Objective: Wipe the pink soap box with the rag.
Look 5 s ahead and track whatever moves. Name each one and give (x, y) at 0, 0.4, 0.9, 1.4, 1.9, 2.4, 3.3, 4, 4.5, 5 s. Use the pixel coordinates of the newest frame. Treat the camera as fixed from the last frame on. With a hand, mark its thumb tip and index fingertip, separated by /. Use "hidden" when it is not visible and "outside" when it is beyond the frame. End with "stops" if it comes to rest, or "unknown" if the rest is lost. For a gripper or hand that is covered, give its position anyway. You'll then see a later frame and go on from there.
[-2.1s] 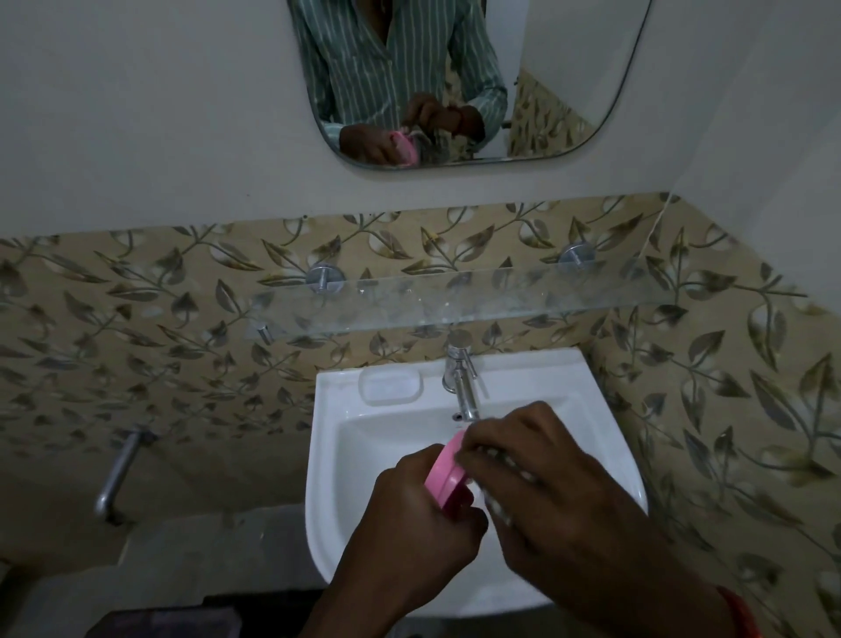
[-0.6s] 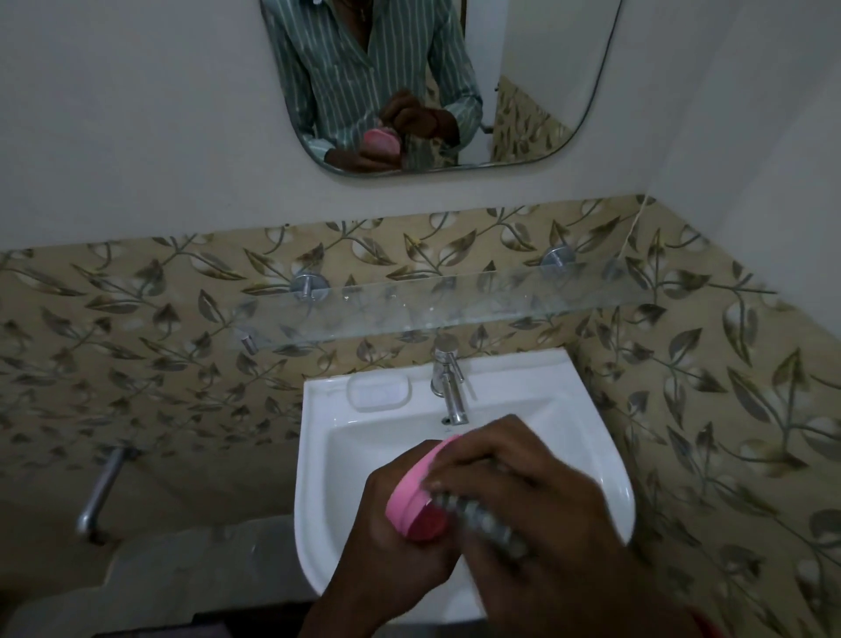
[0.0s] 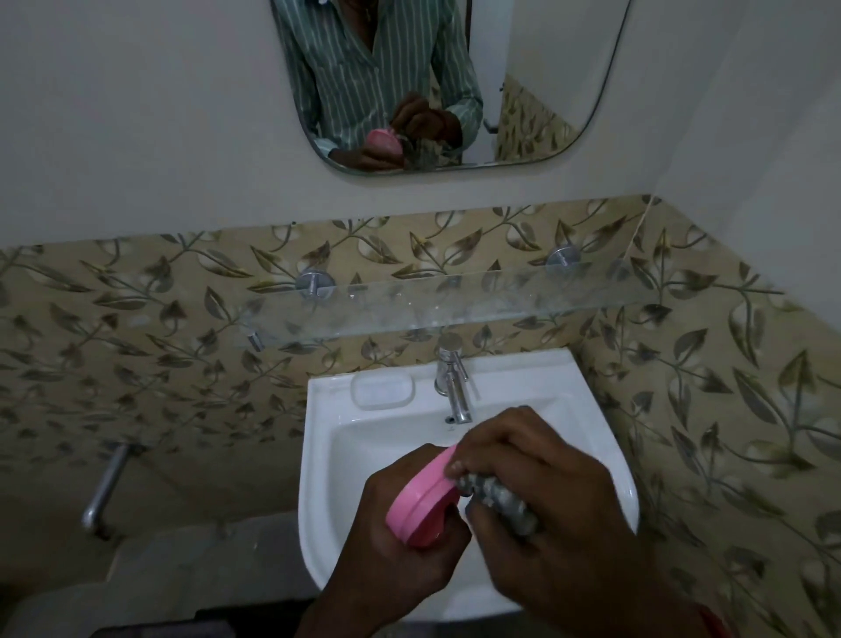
pink soap box: (426, 497) (422, 506) (436, 507) (431, 485) (424, 484) (432, 490) (445, 488) (451, 471) (468, 461) (457, 439)
checkered rag: (499, 500) (466, 535) (504, 506) (568, 404) (491, 496) (497, 494) (514, 485) (529, 491) (558, 455) (474, 488)
left hand: (464, 504)/(471, 476) (464, 507)/(469, 487) (465, 507)/(474, 492) (453, 492)/(470, 453) (466, 497)/(473, 459) (473, 495)/(481, 465) (473, 498)/(481, 468) (484, 479)/(460, 414) (460, 470)/(470, 441) (441, 462)/(486, 436)
right hand: (471, 484)/(451, 461) (434, 507)/(409, 479) (479, 481)/(454, 449) (546, 421)/(571, 363) (494, 507)/(468, 452) (505, 499)/(486, 442) (500, 483)/(489, 457) (494, 451)/(499, 443) (526, 429)/(524, 406) (481, 478)/(452, 437)

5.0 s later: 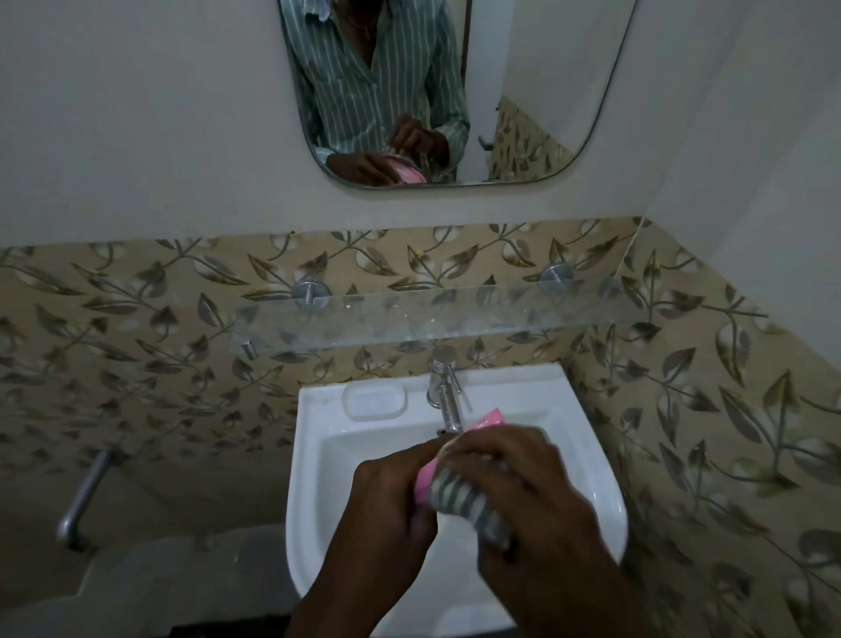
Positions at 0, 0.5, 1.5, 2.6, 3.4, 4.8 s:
pink soap box: (453, 455) (446, 463) (426, 477) (438, 492) (486, 519) (451, 492)
checkered rag: (470, 505) (491, 501) (476, 483) (495, 477) (509, 472) (517, 498)
left hand: (437, 479)/(482, 453) (434, 477)/(468, 444) (425, 479)/(457, 452) (447, 484)/(467, 459) (519, 523)/(496, 428) (457, 514)/(481, 441)
right hand: (477, 496)/(450, 454) (495, 472)/(469, 453) (470, 493)/(460, 448) (502, 477)/(478, 433) (509, 483)/(503, 425) (517, 489)/(485, 454)

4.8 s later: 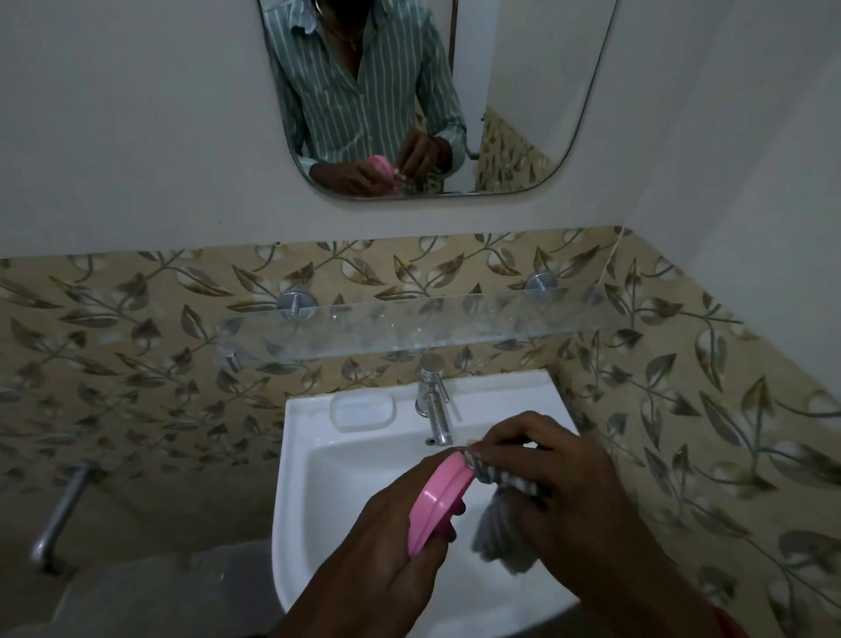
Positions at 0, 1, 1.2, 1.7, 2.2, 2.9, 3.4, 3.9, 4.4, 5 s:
pink soap box: (439, 501) (401, 489) (404, 462) (440, 463) (449, 462) (463, 445) (447, 446) (465, 463) (435, 489) (427, 476)
checkered rag: (505, 506) (515, 530) (534, 528) (465, 499) (543, 519) (527, 528) (569, 512) (502, 425) (477, 468) (425, 524)
left hand: (444, 524)/(468, 450) (414, 467)/(451, 440) (350, 406)/(439, 413) (406, 406)/(479, 434) (416, 407)/(450, 412) (412, 400)/(479, 411) (432, 422)/(479, 432) (441, 415)/(492, 422) (421, 420)/(470, 442) (382, 388)/(459, 437)
right hand: (505, 497)/(472, 462) (502, 473)/(504, 439) (554, 467)/(512, 477) (461, 524)/(436, 459) (506, 549)/(540, 485) (491, 521)/(489, 469) (556, 504)/(572, 489) (488, 439)/(487, 394) (463, 490)/(449, 438) (399, 532)/(393, 466)

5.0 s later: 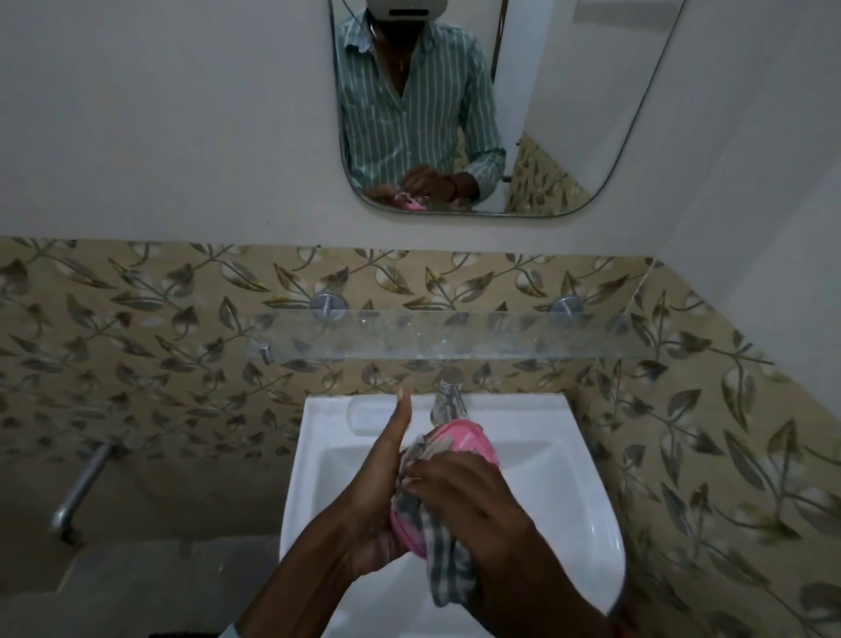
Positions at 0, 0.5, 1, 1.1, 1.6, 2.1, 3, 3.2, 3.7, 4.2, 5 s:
pink soap box: (444, 483) (430, 491) (442, 472) (439, 474) (438, 489) (437, 482) (454, 505) (432, 504) (436, 458) (423, 409) (420, 399)
checkered rag: (440, 529) (454, 498) (450, 526) (470, 507) (487, 484) (469, 520) (468, 562) (487, 505) (446, 516) (415, 547) (452, 544)
left hand: (407, 393)/(477, 448) (395, 383)/(469, 430) (434, 408)/(462, 438) (437, 407)/(468, 432) (442, 415)/(472, 447) (442, 413)/(471, 438) (419, 379)/(464, 481) (402, 377)/(477, 426) (395, 375)/(462, 399) (382, 365)/(449, 385) (385, 373)/(443, 371)
right hand: (414, 534)/(414, 469) (428, 509)/(434, 451) (428, 542)/(419, 483) (451, 506)/(443, 461) (461, 484)/(463, 450) (446, 520)/(435, 479) (425, 559)/(413, 535) (459, 530)/(446, 479) (429, 524)/(417, 483) (392, 582)/(381, 486) (410, 530)/(396, 484)

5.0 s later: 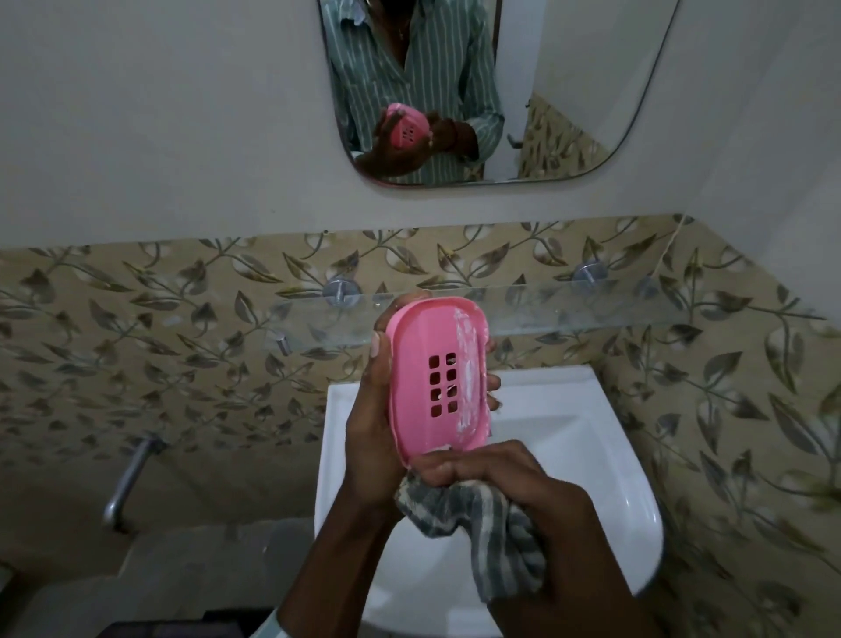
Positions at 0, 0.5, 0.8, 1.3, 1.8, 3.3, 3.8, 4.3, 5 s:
pink soap box: (440, 383) (448, 395) (445, 395) (442, 402) (447, 403) (429, 414) (442, 438) (420, 389) (427, 386)
checkered rag: (484, 531) (488, 452) (490, 482) (485, 476) (500, 403) (478, 426) (477, 415) (445, 501) (448, 459)
left hand: (401, 358)/(463, 352) (396, 351)/(476, 365) (404, 349)/(460, 358) (401, 358)/(450, 364) (398, 364)/(442, 353) (396, 371)/(425, 345) (432, 378)/(461, 382) (390, 347)/(437, 355) (399, 368)/(460, 364)
right hand: (439, 518)/(421, 472) (478, 449)/(473, 387) (478, 484)/(462, 435) (465, 481)/(469, 415) (470, 415)/(479, 368) (471, 439)/(470, 426) (472, 399)/(475, 382) (435, 505)/(429, 476) (420, 469)/(440, 412)

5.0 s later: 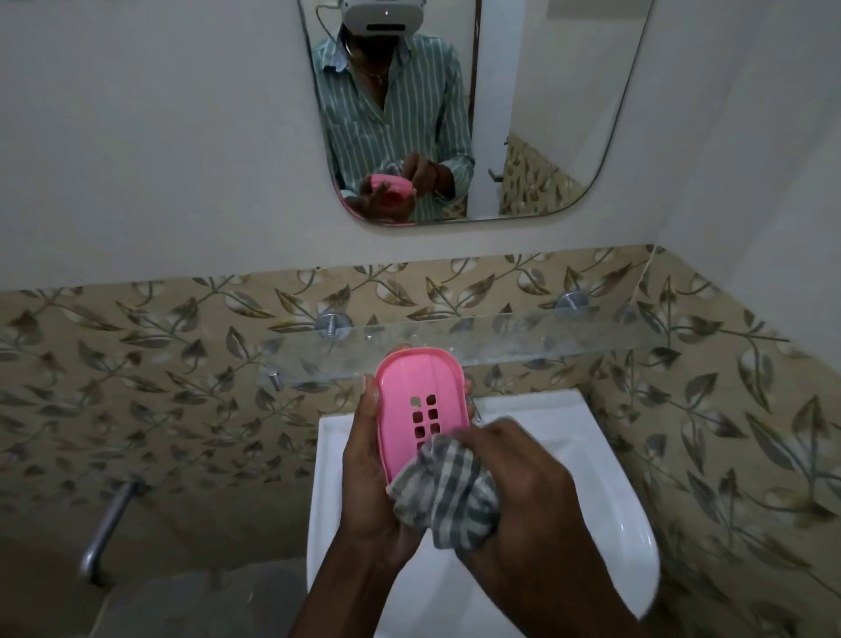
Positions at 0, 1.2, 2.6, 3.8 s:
pink soap box: (422, 418) (442, 459) (428, 419) (432, 415)
checkered rag: (444, 492) (440, 459) (463, 519) (446, 516)
left hand: (395, 403)/(452, 395) (448, 420)/(461, 417) (404, 380)/(452, 383) (395, 381)/(451, 386)
right hand: (418, 502)/(435, 444) (413, 468)/(427, 418) (431, 516)/(420, 476) (431, 506)/(429, 455)

